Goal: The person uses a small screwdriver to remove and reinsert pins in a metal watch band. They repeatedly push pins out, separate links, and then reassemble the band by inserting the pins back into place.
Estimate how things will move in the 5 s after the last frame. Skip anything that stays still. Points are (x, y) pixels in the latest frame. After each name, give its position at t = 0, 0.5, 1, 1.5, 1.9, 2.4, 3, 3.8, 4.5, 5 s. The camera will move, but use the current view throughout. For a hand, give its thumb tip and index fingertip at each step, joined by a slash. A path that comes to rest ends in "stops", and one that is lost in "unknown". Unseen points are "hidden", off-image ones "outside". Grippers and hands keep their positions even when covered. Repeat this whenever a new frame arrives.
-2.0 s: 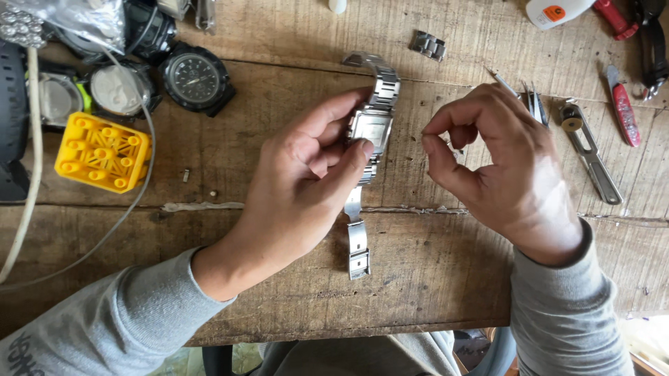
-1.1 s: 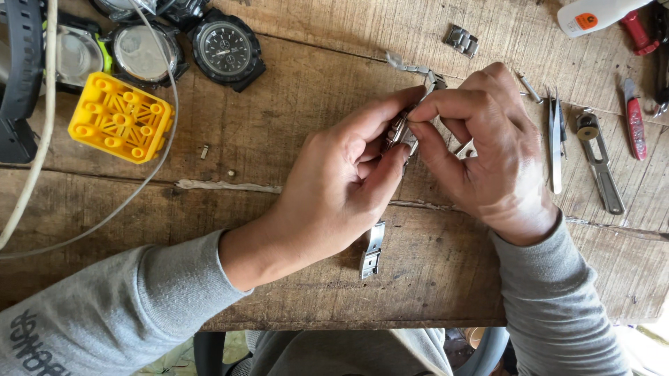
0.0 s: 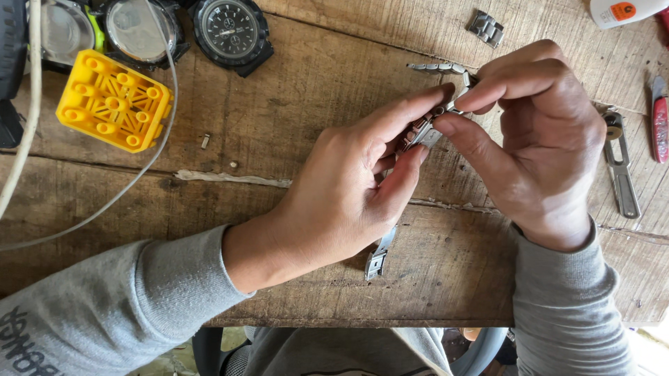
silver metal-band wristwatch: (423, 133) (423, 136) (421, 130) (427, 119) (424, 117) (421, 119) (420, 121) (419, 127) (413, 123) (415, 123)
small black-handled screwdriver: (564, 123) (564, 123) (564, 123) (564, 123) (555, 106) (484, 125) (471, 125) (452, 128) (451, 146) (481, 153)
left hand: (428, 153)/(448, 88) (426, 156)/(446, 93) (426, 153)/(448, 89) (416, 142)/(440, 83) (412, 138)/(434, 87) (419, 140)/(446, 88) (422, 140)/(448, 90) (416, 145)/(439, 85) (416, 137)/(429, 76) (417, 144)/(437, 85)
right hand: (442, 119)/(476, 96) (436, 125)/(475, 104) (435, 121)/(471, 97) (572, 105)/(577, 90) (544, 125)/(558, 112) (485, 126)/(488, 123) (472, 126)/(479, 124) (456, 139)/(464, 141) (461, 149)/(472, 140) (474, 174)/(489, 161)

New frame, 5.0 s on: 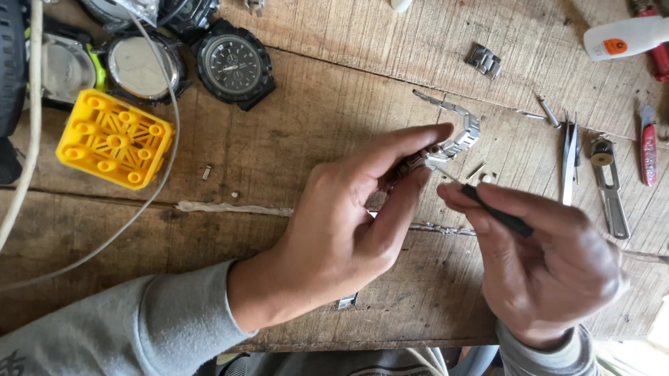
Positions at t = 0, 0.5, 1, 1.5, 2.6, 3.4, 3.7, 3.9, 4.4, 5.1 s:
silver metal-band wristwatch: (418, 162) (415, 160) (413, 161) (413, 162) (419, 165) (430, 167) (439, 168) (441, 169) (449, 173) (446, 173)
small black-handled screwdriver: (486, 206) (481, 197) (478, 196) (478, 197) (482, 199) (487, 201) (483, 207) (483, 210) (480, 217) (476, 227)
left hand: (420, 182)/(440, 127) (418, 176)/(438, 127) (418, 176)/(435, 130) (417, 175)/(435, 134) (420, 178)/(439, 142) (421, 184)/(441, 147) (421, 189)/(445, 151) (424, 192)/(446, 154) (420, 201)/(452, 156) (419, 197)/(445, 158)
right hand: (475, 210)/(490, 198) (482, 194)/(493, 192) (479, 194)/(491, 190) (478, 195)/(493, 190) (479, 195)/(498, 187) (482, 192)/(501, 184) (486, 184)/(487, 193) (480, 191)/(488, 200) (468, 205)/(488, 196) (460, 208)/(470, 197)

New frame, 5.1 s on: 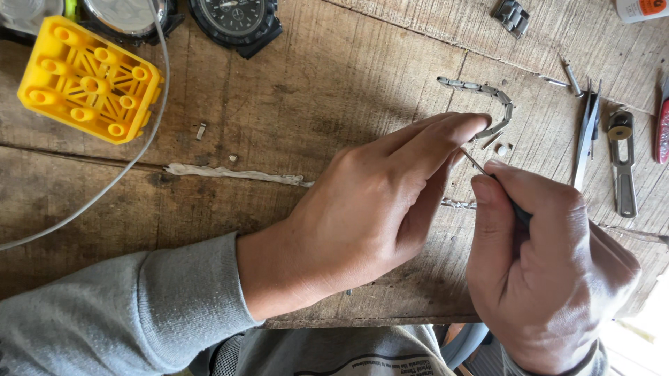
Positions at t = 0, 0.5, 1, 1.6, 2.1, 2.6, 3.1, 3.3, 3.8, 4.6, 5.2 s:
silver metal-band wristwatch: (481, 135) (483, 138) (481, 135) (484, 136) (477, 135) (464, 137) (473, 137) stops
small black-handled screwdriver: (508, 196) (519, 204) (505, 187) (508, 196) (501, 197) (510, 191) (504, 190) (504, 191) (504, 191) (505, 191) (514, 203)
right hand: (490, 176)/(499, 166) (498, 170)/(497, 175) (490, 183)/(497, 165) (490, 173)/(483, 169) (487, 185)/(503, 167) (491, 181)/(509, 168) (485, 180)/(497, 165) (486, 177)/(499, 165) (488, 175)/(500, 168) (486, 175)/(501, 163) (496, 169)/(488, 177)

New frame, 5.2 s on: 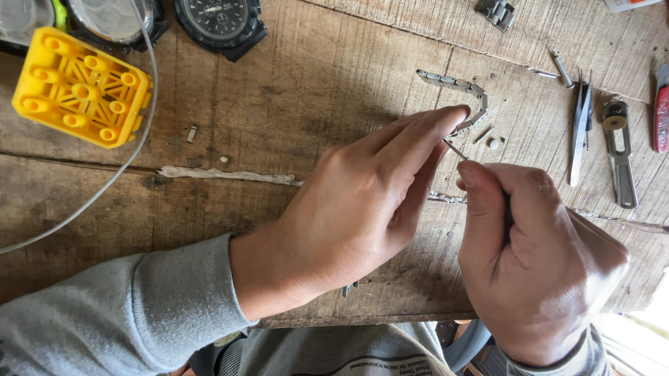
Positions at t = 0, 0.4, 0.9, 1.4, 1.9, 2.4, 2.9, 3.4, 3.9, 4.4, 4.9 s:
small black-handled screwdriver: (501, 195) (494, 183) (520, 169) (508, 169) (488, 181) (488, 183) (487, 181) (487, 179) (479, 173) (489, 180) (507, 187)
left hand: (436, 158)/(462, 110) (439, 161)/(463, 112) (438, 148)/(469, 101) (439, 154)/(465, 85) (441, 153)/(468, 97) (439, 152)/(467, 97) (438, 153)/(466, 100) (438, 152)/(465, 101) (431, 155)/(462, 105) (436, 161)/(466, 106) (436, 159)/(467, 113)
right hand: (481, 162)/(474, 170) (480, 170)/(495, 157) (497, 150)/(499, 147) (500, 166)/(504, 140) (480, 171)/(485, 150) (483, 167)/(482, 153) (483, 168)/(482, 153) (483, 168)/(480, 153) (470, 169)/(472, 153) (482, 169)/(474, 148) (484, 164)/(491, 171)

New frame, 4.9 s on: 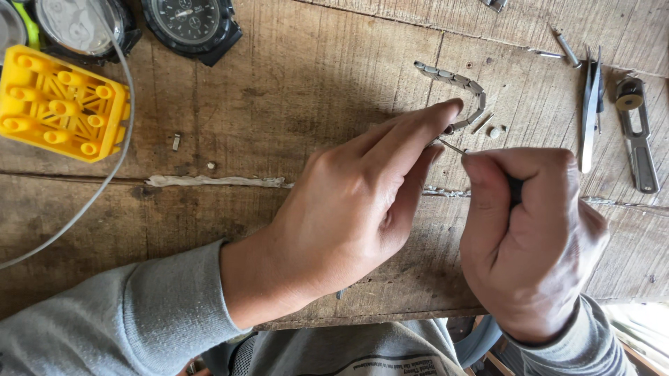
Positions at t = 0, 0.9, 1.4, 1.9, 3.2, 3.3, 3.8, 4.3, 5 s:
small black-handled screwdriver: (505, 180) (505, 174) (490, 177) (489, 177) (500, 185) (501, 184) (485, 180) (504, 172) (487, 165)
left hand: (425, 155)/(452, 105) (433, 151)/(452, 100) (427, 152)/(452, 96) (429, 151)/(451, 98) (429, 152)/(451, 100) (433, 151)/(455, 103) (431, 154)/(458, 104) (438, 154)/(463, 101) (434, 148)/(463, 97)
right hand: (479, 157)/(488, 163) (489, 169)/(519, 156) (477, 167)/(498, 162) (479, 166)/(496, 163) (485, 162)/(478, 169) (485, 159)/(477, 169) (468, 171)/(498, 161) (486, 152)/(510, 154) (479, 147)/(502, 154)

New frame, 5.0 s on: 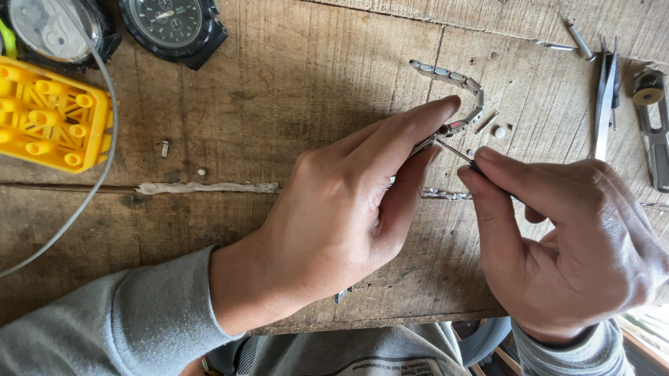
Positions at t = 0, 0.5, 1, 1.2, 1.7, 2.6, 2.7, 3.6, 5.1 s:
silver metal-band wristwatch: (432, 139) (431, 138) (428, 135) (417, 122) (413, 112) (395, 92) (396, 93) (420, 115) (424, 158)
small black-handled screwdriver: (481, 171) (470, 168) (505, 175) (586, 136) (507, 109) (663, 53) outside (538, 129) (512, 119)
left hand: (424, 155)/(451, 103) (423, 157)/(450, 105) (421, 154)/(437, 105) (417, 134)/(435, 100) (418, 112)/(431, 65) (402, 105)/(405, 43) (404, 100)/(403, 44) (422, 128)/(427, 71) (447, 178)/(452, 106)
right hand: (473, 152)/(496, 160) (465, 157)/(486, 165) (490, 158)/(518, 158) (568, 122)/(584, 96) (459, 140)/(468, 127) (574, 82)/(573, 80) (617, 74)/(618, 66) (501, 161)/(504, 151) (472, 148)/(477, 140)

